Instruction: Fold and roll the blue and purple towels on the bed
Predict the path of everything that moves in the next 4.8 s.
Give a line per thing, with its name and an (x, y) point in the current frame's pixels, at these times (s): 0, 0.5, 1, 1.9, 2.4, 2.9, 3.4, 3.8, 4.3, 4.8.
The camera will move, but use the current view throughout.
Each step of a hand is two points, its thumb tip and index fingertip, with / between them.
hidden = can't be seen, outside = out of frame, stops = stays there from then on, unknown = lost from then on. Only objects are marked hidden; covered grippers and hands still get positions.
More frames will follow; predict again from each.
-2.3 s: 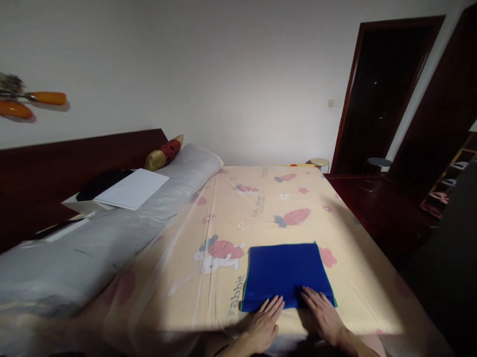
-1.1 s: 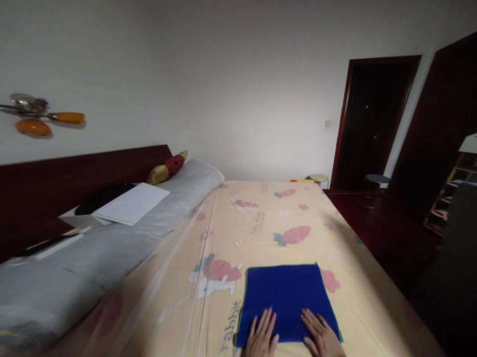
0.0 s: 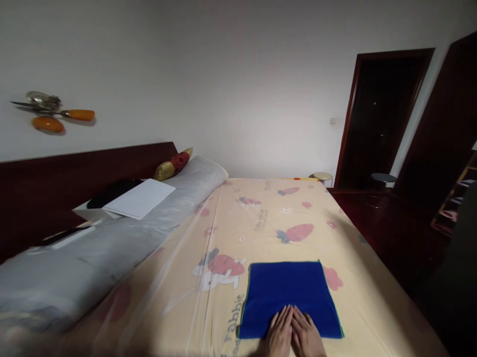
left hand: (289, 329)/(294, 308) (280, 325)/(282, 314) (280, 324)/(280, 319) (287, 324)/(291, 305) (265, 317)/(269, 305) (274, 344)/(284, 326) (243, 340)/(256, 324) (243, 323)/(250, 319) (279, 319)/(288, 306) (273, 314)/(282, 299)
right hand: (291, 331)/(285, 312) (303, 326)/(300, 317) (298, 325)/(299, 316) (292, 325)/(288, 307) (316, 313)/(313, 305) (302, 345)/(294, 328) (332, 337)/(323, 325) (339, 326)/(331, 320) (294, 319)/(287, 311) (294, 320)/(286, 304)

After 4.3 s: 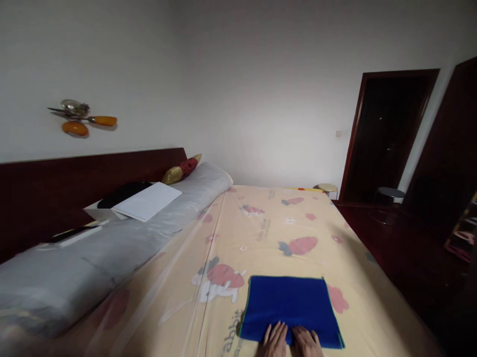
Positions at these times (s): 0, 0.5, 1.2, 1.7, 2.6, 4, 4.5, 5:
blue towel with green trim: (290, 309) (290, 308) (287, 309) (291, 307) (290, 319) (287, 315) (287, 314) (287, 310)
left hand: (280, 341)/(290, 327) (273, 335)/(283, 318) (252, 325)/(257, 310) (248, 342)/(259, 325) (250, 354)/(259, 340) (257, 327)/(259, 309) (266, 324)/(267, 307) (278, 322)/(282, 307)
right hand: (296, 343)/(289, 332) (295, 343)/(287, 324) (320, 328)/(315, 315) (323, 346)/(319, 335) (331, 352)/(321, 341) (320, 336)/(314, 322) (304, 323)/(302, 310) (290, 322)/(286, 310)

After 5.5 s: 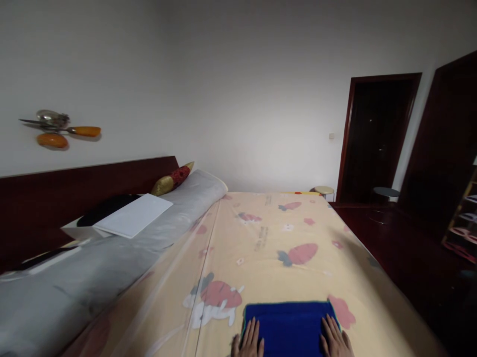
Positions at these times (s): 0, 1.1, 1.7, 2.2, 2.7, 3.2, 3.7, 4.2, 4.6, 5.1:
left hand: (259, 342)/(260, 322) (249, 343)/(252, 323) outside/(281, 356) outside/(263, 353) outside/(256, 343) (261, 356)/(266, 336) (252, 345)/(256, 329) (289, 343)/(293, 326) (261, 331)/(261, 314) unknown
right hand: (322, 337)/(322, 320) (324, 337)/(323, 319) outside outside/(318, 356) outside/(325, 350) (325, 356)/(313, 339) (325, 356)/(320, 341) (301, 339)/(296, 326) (322, 329)/(323, 314) outside/(311, 353)

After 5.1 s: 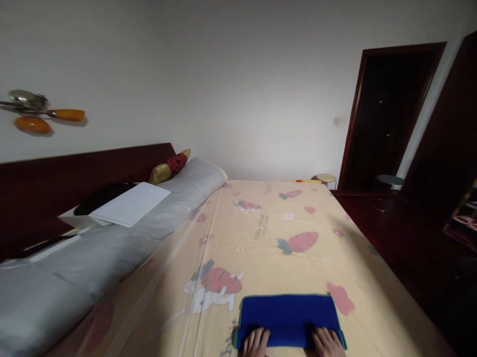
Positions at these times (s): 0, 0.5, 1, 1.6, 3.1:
right hand: (316, 345)/(310, 337) (314, 331)/(308, 318) (297, 331)/(290, 314) (321, 338)/(320, 315) (295, 327)/(292, 305)

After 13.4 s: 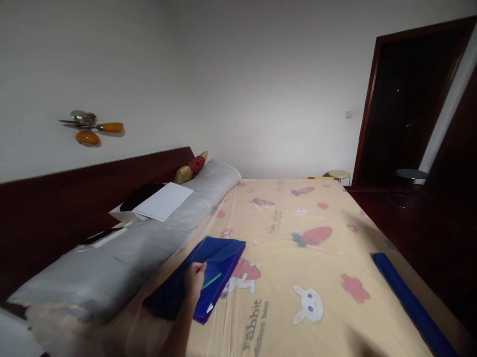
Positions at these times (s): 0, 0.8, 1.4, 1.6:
blue towel with green trim: (203, 278) (333, 336) outside outside
left hand: (208, 261)/(204, 270) (313, 314)/(309, 319) outside outside

